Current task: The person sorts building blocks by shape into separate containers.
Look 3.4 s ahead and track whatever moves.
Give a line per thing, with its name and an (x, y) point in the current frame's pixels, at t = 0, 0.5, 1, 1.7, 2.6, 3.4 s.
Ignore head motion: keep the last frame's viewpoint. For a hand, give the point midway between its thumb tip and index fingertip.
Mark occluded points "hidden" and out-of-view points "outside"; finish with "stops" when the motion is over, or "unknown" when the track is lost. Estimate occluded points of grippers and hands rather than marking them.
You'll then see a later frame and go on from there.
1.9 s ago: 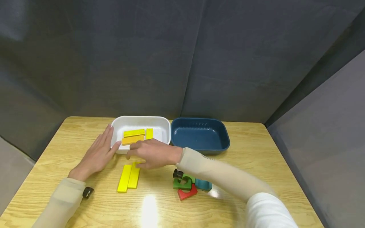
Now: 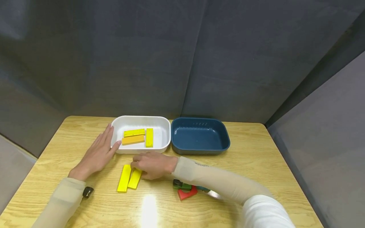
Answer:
yellow rectangular block: (136, 177) (137, 179) (136, 181) (137, 180) (137, 167) (136, 147)
right hand: (143, 170) (144, 176) (141, 179) (143, 176) (143, 165) (141, 148)

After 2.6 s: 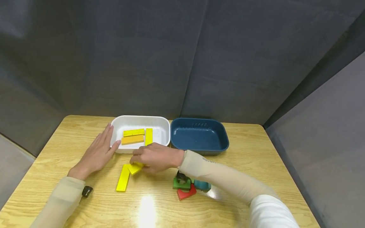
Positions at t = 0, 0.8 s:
yellow rectangular block: (137, 167) (135, 146)
right hand: (143, 165) (141, 147)

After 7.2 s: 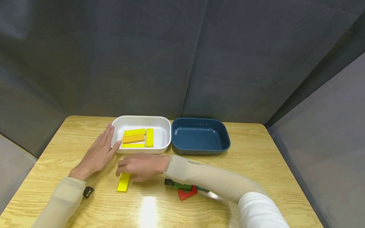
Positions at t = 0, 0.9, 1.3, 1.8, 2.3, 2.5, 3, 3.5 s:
yellow rectangular block: (124, 179) (124, 180) (124, 180) (125, 181) (127, 181) (127, 181) (130, 176) (137, 158)
right hand: (131, 175) (130, 178) (131, 180) (132, 180) (134, 179) (135, 178) (138, 174) (143, 159)

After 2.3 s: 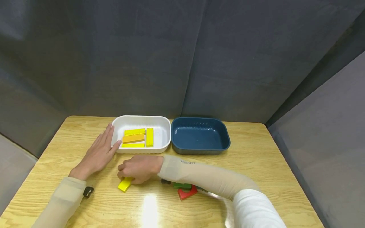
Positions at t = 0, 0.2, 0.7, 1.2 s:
yellow rectangular block: (127, 181) (127, 180) (130, 176) (137, 158)
right hand: (134, 178) (135, 177) (138, 173) (143, 158)

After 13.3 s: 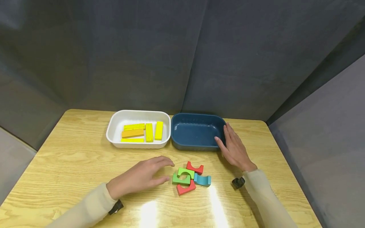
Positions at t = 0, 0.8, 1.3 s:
left hand: (177, 171) (180, 178) (181, 178)

